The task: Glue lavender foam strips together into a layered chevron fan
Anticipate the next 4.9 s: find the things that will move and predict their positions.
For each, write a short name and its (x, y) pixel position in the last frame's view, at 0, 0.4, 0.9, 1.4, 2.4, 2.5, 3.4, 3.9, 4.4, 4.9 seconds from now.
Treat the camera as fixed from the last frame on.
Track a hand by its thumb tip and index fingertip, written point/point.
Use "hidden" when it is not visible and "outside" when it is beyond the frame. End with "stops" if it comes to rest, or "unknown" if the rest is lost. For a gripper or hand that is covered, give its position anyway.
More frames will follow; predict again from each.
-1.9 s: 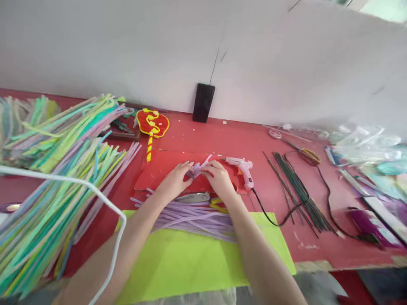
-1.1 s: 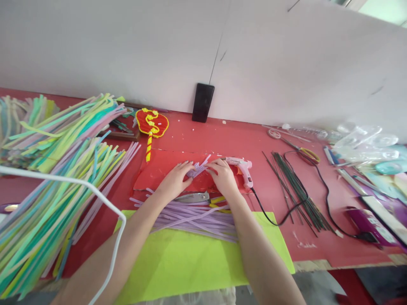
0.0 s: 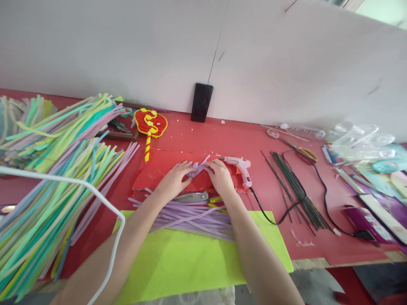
right hand: (207, 167)/(201, 165) (207, 167)/(201, 166) (206, 168)/(200, 166) (206, 167)/(200, 167) (204, 170)/(198, 169) (203, 170)/(198, 170) (203, 170)/(198, 169) (200, 173)/(194, 174) stops

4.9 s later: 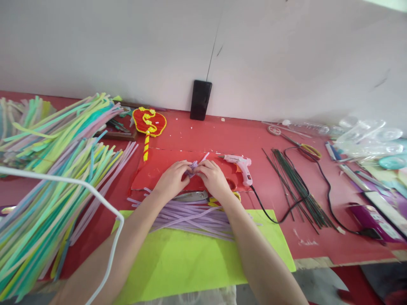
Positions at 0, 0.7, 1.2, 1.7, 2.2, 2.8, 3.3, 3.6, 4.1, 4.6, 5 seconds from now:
pink hot glue gun: (242, 165) (242, 165) (242, 165) (241, 162) (244, 151) (205, 161) (201, 160) stops
left hand: (187, 176)/(193, 172) (188, 176)/(193, 173) (181, 170)/(189, 160) (177, 165)/(181, 161) (168, 165)/(171, 162) (173, 166)/(175, 165) (172, 168)/(176, 166) (172, 168)/(177, 165) (172, 167)/(179, 163) stops
right hand: (198, 172)/(192, 173) (198, 172)/(192, 173) (229, 159)/(225, 157) (238, 166)/(246, 168) (245, 158)/(248, 159) (207, 173)/(214, 164) (206, 171)/(211, 164) stops

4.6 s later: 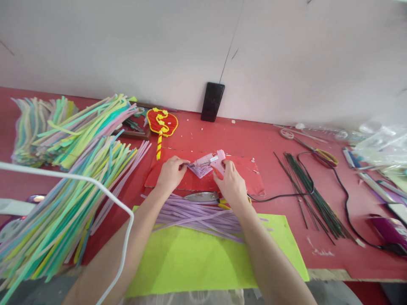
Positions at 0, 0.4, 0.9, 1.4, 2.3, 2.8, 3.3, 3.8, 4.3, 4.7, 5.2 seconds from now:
pink hot glue gun: (214, 160) (215, 160) (215, 161) (217, 161) (223, 163) (229, 166) (249, 164) (253, 166) stops
left hand: (185, 166)/(190, 163) (186, 166)/(190, 163) (186, 166)/(190, 164) (185, 166)/(190, 163) (185, 166)/(190, 164) (185, 166)/(190, 163) (187, 165)/(193, 161) (192, 175)/(198, 169) (193, 174)/(197, 169) (191, 171)/(197, 166) (189, 168)/(194, 162)
right hand: (217, 172)/(220, 164) (217, 172)/(219, 165) (218, 173)/(219, 166) (221, 174)/(222, 169) (226, 177)/(226, 169) (231, 179)/(231, 170) (241, 170)/(252, 167) (241, 164)/(239, 164) (202, 177)/(201, 170) stops

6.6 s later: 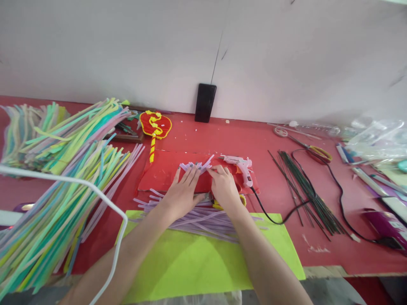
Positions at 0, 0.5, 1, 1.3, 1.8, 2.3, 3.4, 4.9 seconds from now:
left hand: (204, 193)/(202, 171) (189, 166)/(190, 168) (188, 162)/(199, 169) (184, 168)/(190, 155) (190, 167)/(189, 169) (181, 159)/(180, 170) (186, 169)/(189, 154) (189, 171)/(193, 156)
right hand: (215, 178)/(205, 170) (210, 173)/(201, 164) (208, 170)/(202, 161) (213, 172)/(208, 162) (211, 174)/(204, 168) (212, 174)/(205, 167) (210, 175)/(201, 164) (206, 177)/(194, 171)

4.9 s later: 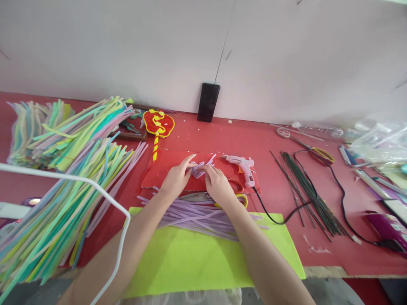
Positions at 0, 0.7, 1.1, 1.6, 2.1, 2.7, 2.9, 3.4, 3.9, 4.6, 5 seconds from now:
left hand: (191, 170)/(195, 155) (191, 171)/(195, 156) (190, 171)/(193, 156) (191, 172)/(193, 155) (191, 173)/(193, 155) (191, 173)/(193, 155) (191, 172)/(193, 156) (194, 174)/(193, 156) (189, 166)/(191, 154) (178, 164)/(180, 155) (193, 170)/(192, 157)
right hand: (208, 176)/(197, 170) (208, 177)/(197, 172) (208, 176)/(197, 172) (208, 177)/(197, 172) (209, 176)/(197, 171) (208, 177)/(196, 174) (215, 173)/(203, 167) (217, 175)/(206, 168) (218, 174)/(207, 166) (216, 178)/(204, 176) (224, 173)/(213, 168)

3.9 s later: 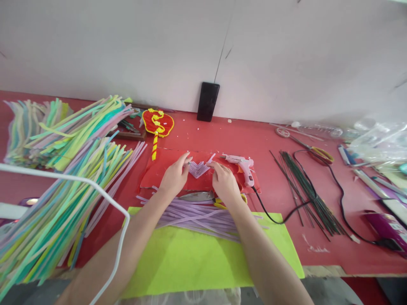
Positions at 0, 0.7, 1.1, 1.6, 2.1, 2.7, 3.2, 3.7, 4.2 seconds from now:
left hand: (189, 165)/(191, 153) (178, 163)/(179, 154) (192, 169)/(192, 157) (193, 174)/(197, 161) (186, 168)/(192, 156) (185, 168)/(188, 155) (181, 162)/(184, 159) (180, 161)/(183, 159) (178, 163)/(183, 158)
right hand: (217, 174)/(206, 166) (215, 177)/(203, 175) (224, 173)/(213, 167) (222, 173)/(210, 170) (220, 174)/(208, 169) (216, 176)/(204, 167) (217, 175)/(205, 168) (217, 176)/(205, 169) (225, 173)/(213, 166)

